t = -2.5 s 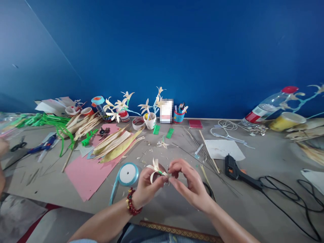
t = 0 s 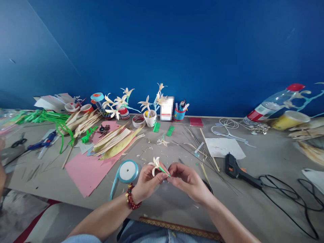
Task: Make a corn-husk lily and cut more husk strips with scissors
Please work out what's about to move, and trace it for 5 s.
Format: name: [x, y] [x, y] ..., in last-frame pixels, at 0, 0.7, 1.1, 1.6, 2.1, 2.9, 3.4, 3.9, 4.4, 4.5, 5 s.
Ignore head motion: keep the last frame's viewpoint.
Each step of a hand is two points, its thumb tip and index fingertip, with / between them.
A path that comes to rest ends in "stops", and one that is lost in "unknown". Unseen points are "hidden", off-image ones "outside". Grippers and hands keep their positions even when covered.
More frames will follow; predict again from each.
corn-husk lily with green stem: [158, 166] [157, 163] [157, 160] [158, 161] [153, 154] [161, 157] [157, 157] [153, 154] [150, 150] [148, 150] [162, 145]
black-handled scissors: [204, 186] [204, 186] [204, 186] [204, 186] [204, 186] [204, 186] [204, 186] [195, 183] [197, 174] [193, 177] [188, 170]
left hand: [168, 174]/[167, 178] [164, 170]/[165, 173] [164, 167]/[166, 168] [166, 169]/[166, 169] [160, 162]/[159, 164] [167, 165]/[166, 168] [167, 165]/[164, 165] [161, 162]/[159, 162] [159, 157]/[158, 158] [159, 155]/[157, 155] [173, 150]/[172, 149]
right hand: [168, 178]/[171, 179] [172, 171]/[171, 183] [170, 174]/[170, 180] [169, 172]/[168, 179] [183, 159]/[180, 155] [174, 172]/[174, 177] [181, 171]/[182, 169] [202, 185]/[200, 181] [196, 180]/[193, 181] [193, 182]/[186, 182] [182, 180]/[182, 181]

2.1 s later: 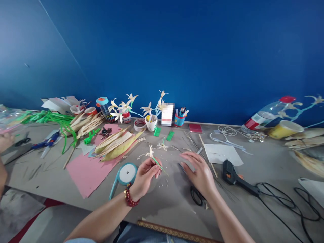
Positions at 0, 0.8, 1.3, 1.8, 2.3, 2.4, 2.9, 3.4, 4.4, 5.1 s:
corn-husk lily with green stem: [153, 157] [161, 161] [157, 160] [153, 157] [151, 153] [149, 153] [162, 148] [162, 149] [167, 146] [176, 158]
black-handled scissors: [195, 191] [195, 191] [195, 191] [193, 187] [194, 176] [190, 179] [186, 172] [185, 171] [184, 178] [185, 179]
left hand: [159, 165]/[159, 167] [166, 169]/[165, 171] [166, 168]/[164, 168] [161, 165]/[159, 166] [159, 161]/[158, 161] [159, 158]/[157, 159] [173, 153]/[172, 153] [174, 154]/[172, 153] [168, 155]/[169, 156] [173, 163]/[175, 166]
right hand: [182, 163]/[179, 159] [173, 176]/[172, 181] [180, 175]/[180, 173] [200, 191]/[199, 187] [194, 184]/[192, 186] [191, 186]/[185, 186] [180, 183]/[180, 185] [179, 179]/[182, 184] [194, 190]/[192, 179] [176, 161]/[178, 166]

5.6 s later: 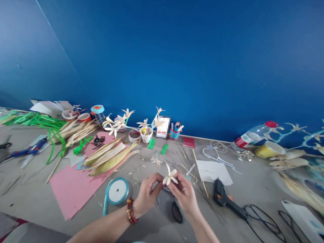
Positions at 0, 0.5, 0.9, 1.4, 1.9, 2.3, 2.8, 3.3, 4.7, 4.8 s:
corn-husk lily with green stem: [170, 177] [169, 177] [168, 180] [165, 186] [160, 182] [161, 181] [161, 184] [160, 183] [164, 194] [165, 195]
left hand: [164, 182]/[165, 187] [165, 182]/[166, 184] [164, 182]/[164, 186] [160, 188]/[165, 184] [160, 186]/[161, 188] [161, 186]/[161, 188] [162, 188]/[159, 187] [161, 188]/[160, 187] [164, 194]/[164, 197] [164, 195]/[165, 197]
right hand: [167, 181]/[167, 183] [166, 180]/[169, 183] [167, 182]/[168, 187] [167, 186]/[169, 192] [176, 186]/[175, 182] [175, 188]/[169, 187] [174, 190]/[168, 190] [174, 192]/[168, 192] [180, 196]/[178, 191] [178, 200]/[173, 198]

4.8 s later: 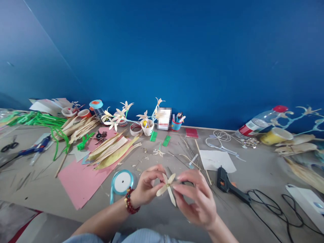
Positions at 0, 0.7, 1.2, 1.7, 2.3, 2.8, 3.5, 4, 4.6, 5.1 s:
corn-husk lily with green stem: [168, 185] [166, 186] [166, 184] [167, 183] [166, 185] [165, 185] [167, 186] [172, 179] [155, 147] [144, 149]
left hand: [167, 185]/[168, 186] [169, 187]/[166, 189] [168, 186]/[165, 187] [168, 185]/[165, 186] [168, 186]/[164, 187] [167, 184]/[164, 187] [167, 185]/[168, 187] [168, 181]/[171, 173] [174, 184]/[177, 187] [175, 184]/[177, 187]
right hand: [181, 189]/[176, 188] [178, 193]/[170, 193] [177, 191]/[169, 193] [181, 185]/[170, 180] [181, 187]/[167, 183] [185, 190]/[171, 185] [179, 189]/[173, 187] [176, 180]/[174, 181] [165, 146]/[163, 149] [161, 145]/[160, 146]

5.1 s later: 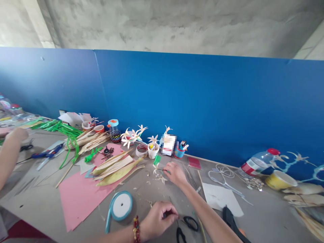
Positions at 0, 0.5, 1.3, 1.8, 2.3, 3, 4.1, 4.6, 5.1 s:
right hand: [164, 170]/[163, 171] [161, 162]/[160, 157] unknown

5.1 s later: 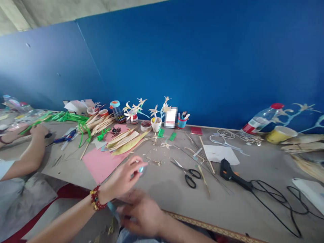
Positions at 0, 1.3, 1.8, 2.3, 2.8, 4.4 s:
left hand: [139, 170]/[147, 168] [170, 196]/[171, 194] [172, 186]/[170, 189] [170, 175]/[167, 178] [171, 176]/[167, 178] [139, 151]/[142, 149]
right hand: [124, 224]/[121, 212] [165, 188]/[156, 174] [179, 167]/[171, 167] [207, 142]/[209, 144] [167, 168]/[165, 166] unknown

